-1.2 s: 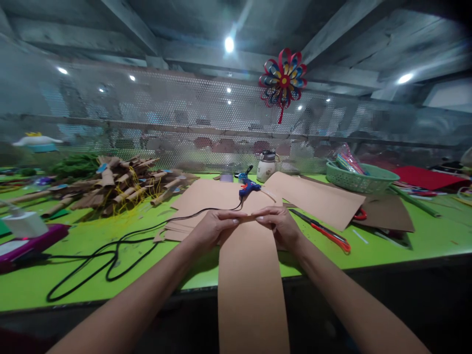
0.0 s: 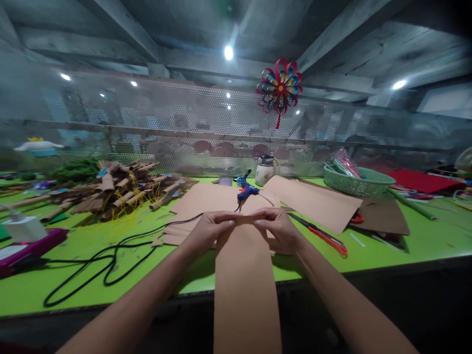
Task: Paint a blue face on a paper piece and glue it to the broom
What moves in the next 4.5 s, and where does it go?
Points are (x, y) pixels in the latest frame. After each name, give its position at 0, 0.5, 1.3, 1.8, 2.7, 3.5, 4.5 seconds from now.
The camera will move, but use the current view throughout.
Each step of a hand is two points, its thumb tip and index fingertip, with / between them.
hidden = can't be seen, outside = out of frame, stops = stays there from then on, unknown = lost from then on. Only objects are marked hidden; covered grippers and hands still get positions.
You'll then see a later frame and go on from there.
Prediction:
long brown paper strip: (246, 285) (250, 289) (252, 293) (252, 294) (255, 290) (254, 301) (259, 321)
left hand: (238, 225)/(243, 218) (234, 231)/(239, 228) (241, 233)/(238, 246) (245, 244)/(241, 253) (247, 238)/(230, 245) (241, 236)/(238, 244) (241, 238)/(241, 238)
right hand: (254, 225)/(251, 217) (261, 226)/(258, 220) (253, 233)/(254, 233) (251, 233)/(246, 234) (247, 234)/(252, 238) (250, 232)/(256, 234) (252, 233)/(256, 236)

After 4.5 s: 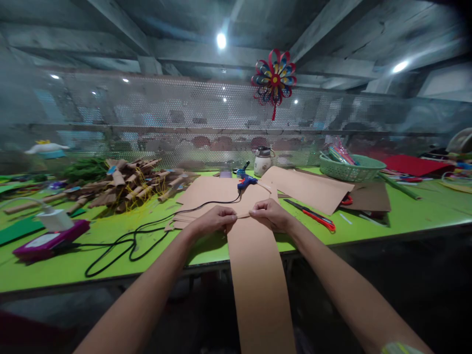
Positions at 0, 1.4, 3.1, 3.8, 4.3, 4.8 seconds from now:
right hand: (250, 214)/(254, 217) (250, 218)/(264, 225) (247, 216)/(248, 218) (248, 216)/(251, 219) stops

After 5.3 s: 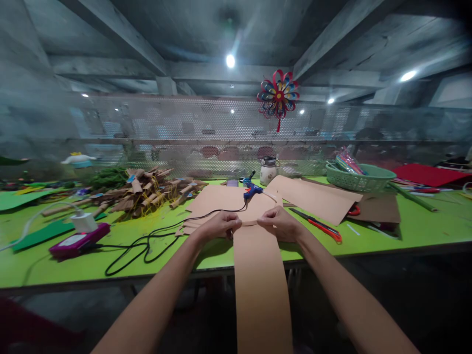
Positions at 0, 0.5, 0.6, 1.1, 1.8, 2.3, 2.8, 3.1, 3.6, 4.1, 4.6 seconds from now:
long brown paper strip: (261, 286) (261, 287) (261, 286) (261, 283) (262, 282) (257, 280) (257, 285) (255, 284) (259, 276) (236, 264) (249, 272)
left hand: (242, 225)/(244, 225) (248, 227)/(248, 227) (248, 228)/(249, 226) (248, 229)/(249, 227) (249, 231)/(251, 229) (245, 227)/(247, 225) (239, 224)/(241, 225) (237, 224)/(238, 225) (236, 223)/(240, 225) (243, 219)/(248, 220) (243, 233)/(243, 235)
right hand: (258, 222)/(265, 228) (254, 226)/(260, 232) (254, 226)/(258, 231) (253, 228)/(258, 233) (250, 229)/(264, 234) (254, 223)/(264, 232) (257, 220)/(271, 228) (258, 221)/(265, 226) (261, 216)/(253, 211) (244, 218)/(245, 222) (246, 230)/(247, 233)

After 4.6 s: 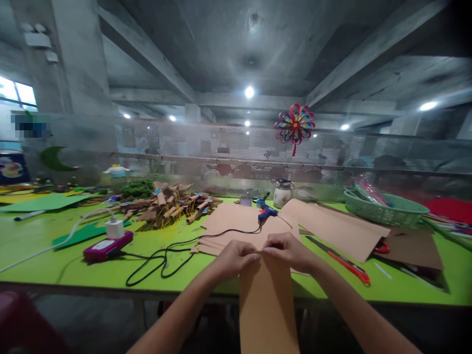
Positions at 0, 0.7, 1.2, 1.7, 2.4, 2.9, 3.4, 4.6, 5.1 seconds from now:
long brown paper strip: (267, 303) (275, 320) (278, 312) (272, 301) (272, 302) (274, 306) (276, 320) (280, 324) (282, 323)
left hand: (261, 257)/(260, 259) (260, 253)/(261, 254) (259, 245)/(260, 243) (261, 251)/(261, 248) (259, 247)/(260, 244) (261, 248)/(264, 247) (261, 246)/(264, 245) (263, 253)/(266, 255) (266, 255)/(267, 259)
right hand: (265, 254)/(265, 257) (272, 252)/(273, 253) (269, 245)/(270, 242) (268, 253)/(270, 251) (272, 248)/(273, 247) (274, 246)/(272, 242) (276, 246)/(273, 241) (274, 254)/(273, 251) (273, 254)/(270, 246)

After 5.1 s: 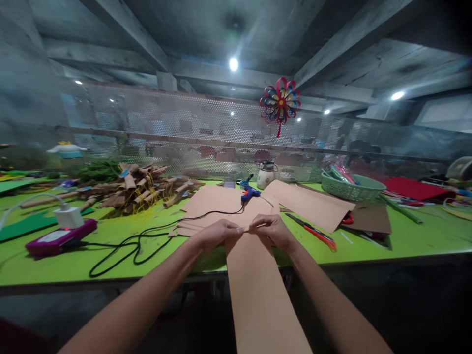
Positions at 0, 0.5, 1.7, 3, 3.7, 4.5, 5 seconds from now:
long brown paper strip: (260, 292) (256, 293) (272, 296) (277, 300) (286, 295) (281, 295) (267, 297)
left hand: (247, 234)/(247, 238) (244, 243)/(239, 242) (250, 243)/(245, 243) (250, 247)/(247, 252) (247, 238)/(254, 248) unknown
right hand: (253, 232)/(250, 226) (250, 234)/(251, 236) (251, 235)/(254, 237) (257, 233)/(262, 235) (262, 220)/(265, 224) (262, 224)/(264, 228) (266, 231)/(268, 233)

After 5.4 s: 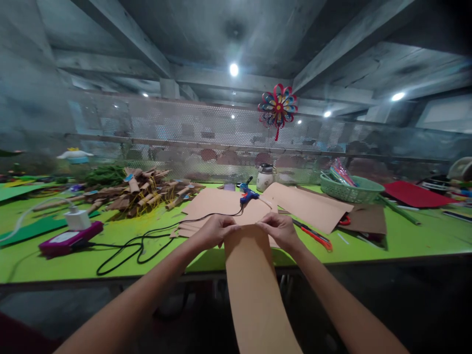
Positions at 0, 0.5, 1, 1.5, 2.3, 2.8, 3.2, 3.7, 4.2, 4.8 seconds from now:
long brown paper strip: (255, 290) (250, 278) (250, 278) (251, 281) (251, 283) (251, 283) (255, 288) (260, 298) stops
left hand: (241, 230)/(239, 231) (242, 232)/(238, 234) (243, 238)/(239, 244) (241, 236)/(237, 244) (241, 237)/(239, 236) (238, 233)/(235, 235) (236, 236)/(234, 237) (235, 237)/(235, 238) (233, 235)/(233, 234) (233, 235)/(235, 233)
right hand: (257, 225)/(260, 229) (246, 228)/(249, 234) (246, 236)/(247, 240) (249, 236)/(250, 238) (252, 230)/(255, 238) (253, 226)/(258, 234) (253, 227)/(264, 235) (253, 223)/(260, 235) (252, 229)/(260, 235) (250, 231)/(256, 236)

